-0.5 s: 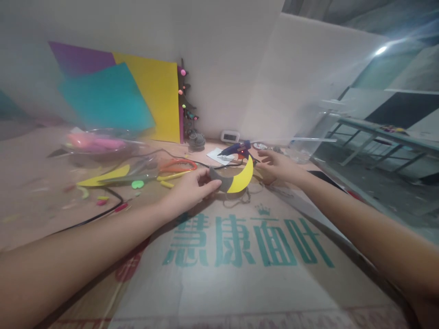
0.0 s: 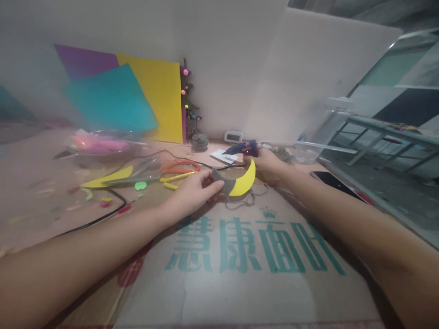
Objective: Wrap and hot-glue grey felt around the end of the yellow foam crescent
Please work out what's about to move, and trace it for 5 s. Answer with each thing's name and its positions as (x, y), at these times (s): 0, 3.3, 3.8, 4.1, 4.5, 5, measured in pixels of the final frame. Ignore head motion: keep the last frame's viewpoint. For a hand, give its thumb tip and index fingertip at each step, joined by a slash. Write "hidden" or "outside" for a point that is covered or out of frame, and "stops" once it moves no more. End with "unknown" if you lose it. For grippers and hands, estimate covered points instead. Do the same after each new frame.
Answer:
yellow foam crescent with grey end: (238, 186) (230, 178) (230, 179) stops

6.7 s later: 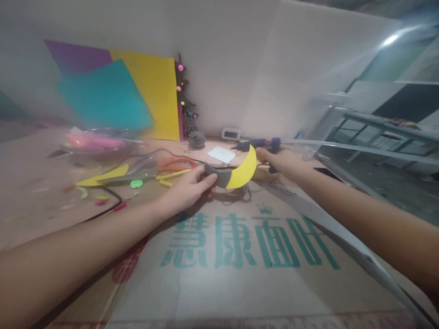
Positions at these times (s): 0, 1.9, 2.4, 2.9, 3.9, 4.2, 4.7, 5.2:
yellow foam crescent with grey end: (237, 178) (178, 88) (88, 39) (168, 59) (239, 176) (241, 176) (246, 185) (248, 193)
blue hot glue gun: (258, 144) (243, 147) stops
grey yarn strand: (243, 196) (241, 164) (226, 132) (228, 145) (235, 198) (247, 192) (248, 190) (250, 188)
left hand: (222, 177)/(215, 181) (165, 111)/(172, 108) (104, 59)/(108, 57) (142, 86)/(149, 88) (227, 183)/(220, 186) (228, 186)/(221, 187) (232, 194)/(226, 196) (234, 196)/(227, 200)
right hand: (256, 149)/(257, 156) (280, 179)/(282, 183) (301, 174)/(306, 182) unknown

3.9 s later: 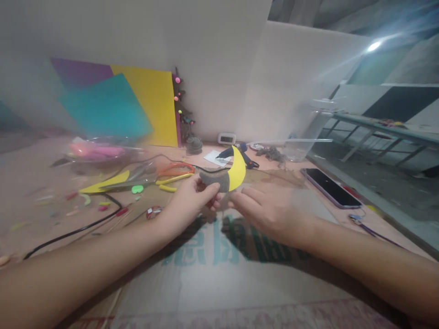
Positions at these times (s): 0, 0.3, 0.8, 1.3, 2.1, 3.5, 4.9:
yellow foam crescent with grey end: (233, 178) (234, 178) (239, 186) (241, 194) (230, 171) (235, 188) (226, 174)
grey yarn strand: (229, 198) (240, 192) (241, 191) (242, 189) (242, 197) hidden (231, 197)
left hand: (222, 185)/(216, 188) (223, 188)/(216, 189) (227, 195)/(222, 197) (229, 197)/(222, 200) (225, 189)/(218, 187) (229, 200)/(228, 191) (229, 189)/(225, 194)
right hand: (236, 205)/(238, 210) (249, 193)/(246, 196) (232, 218)/(230, 217) (249, 183)/(249, 184) (242, 178)/(231, 179) (242, 211)/(239, 213) (237, 199)/(234, 201)

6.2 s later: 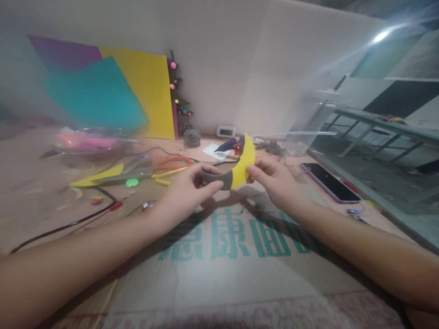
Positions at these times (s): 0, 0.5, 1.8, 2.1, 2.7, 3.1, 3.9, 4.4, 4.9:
yellow foam crescent with grey end: (239, 174) (237, 173) (239, 164) (241, 166) (229, 162) (229, 168) (235, 185) (239, 194) (253, 216)
grey yarn strand: (252, 200) (252, 200) (227, 186) (227, 188) (225, 186) (222, 193) (232, 185) (237, 183) (251, 187)
left hand: (224, 182)/(218, 177) (238, 198)/(238, 187) (225, 182)/(225, 193) (226, 183)/(227, 193) (220, 178)/(216, 184) (221, 182)/(221, 184) (225, 193)/(221, 195) (229, 201)/(224, 201) (233, 221)/(225, 220)
right hand: (246, 164)/(247, 174) (246, 167)/(245, 174) (224, 188)/(221, 190) (225, 187)/(227, 182) (223, 191)/(220, 199) (224, 206)/(222, 210) (242, 180)/(241, 177) (247, 172)/(243, 175) (250, 171)/(254, 175)

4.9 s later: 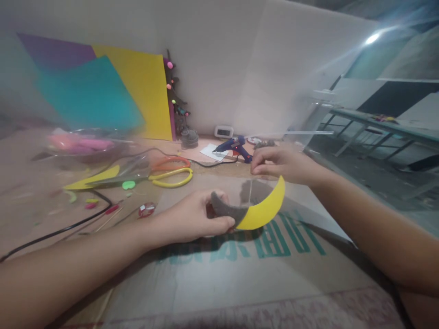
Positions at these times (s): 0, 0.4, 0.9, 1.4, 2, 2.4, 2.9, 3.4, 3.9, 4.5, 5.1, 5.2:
yellow foam crescent with grey end: (252, 217) (231, 174) (234, 175) (233, 176) (233, 176) (238, 177) (237, 179) (240, 185) (234, 179) (225, 167) (232, 170) (232, 171)
grey yarn strand: (250, 187) (247, 171) hidden hidden hidden hidden hidden hidden hidden (232, 181) hidden hidden
left hand: (232, 222)/(224, 221) (223, 185)/(223, 194) (224, 195)/(221, 159) (222, 191)/(222, 174) (216, 191)/(221, 175) (223, 196)/(226, 179) (219, 187)/(221, 180) (221, 193)/(225, 186) (217, 184)/(219, 177) (211, 175)/(212, 168) (215, 180)/(218, 173) (217, 182)/(220, 177)
right hand: (249, 171)/(253, 175) (248, 164)/(237, 165) (237, 173)/(237, 188) (235, 176)/(235, 194) (230, 180)/(231, 188) (227, 185)/(232, 194) (225, 186)/(231, 196) (227, 184)/(230, 192) (246, 164)/(237, 178) (234, 175)/(236, 180) (231, 176)/(234, 183) (231, 178)/(233, 182)

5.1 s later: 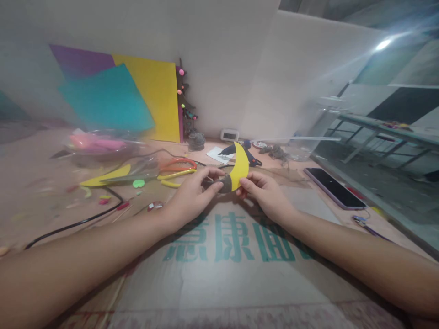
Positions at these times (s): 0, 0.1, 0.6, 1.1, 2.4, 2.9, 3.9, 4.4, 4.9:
yellow foam crescent with grey end: (238, 173) (238, 174) (234, 180) (235, 180) (244, 183) (245, 183) (244, 176) (238, 197) (230, 192)
grey yarn strand: hidden hidden hidden hidden hidden hidden (234, 195) (235, 182) (237, 192)
left hand: (221, 183)/(224, 176) (223, 185)/(226, 179) (225, 188)/(221, 194) (225, 184)/(218, 195) (231, 198)/(229, 196) (228, 195)/(227, 198) (218, 170)/(222, 183) (222, 181)/(224, 177) (213, 174)/(217, 173)
right hand: (237, 179)/(239, 186) (237, 180)/(238, 185) (230, 191)/(233, 191) (231, 188)/(234, 190) (231, 188)/(234, 193) (232, 187)/(234, 190) (244, 180)/(243, 183) (242, 182)/(236, 166) (246, 193)/(241, 194)

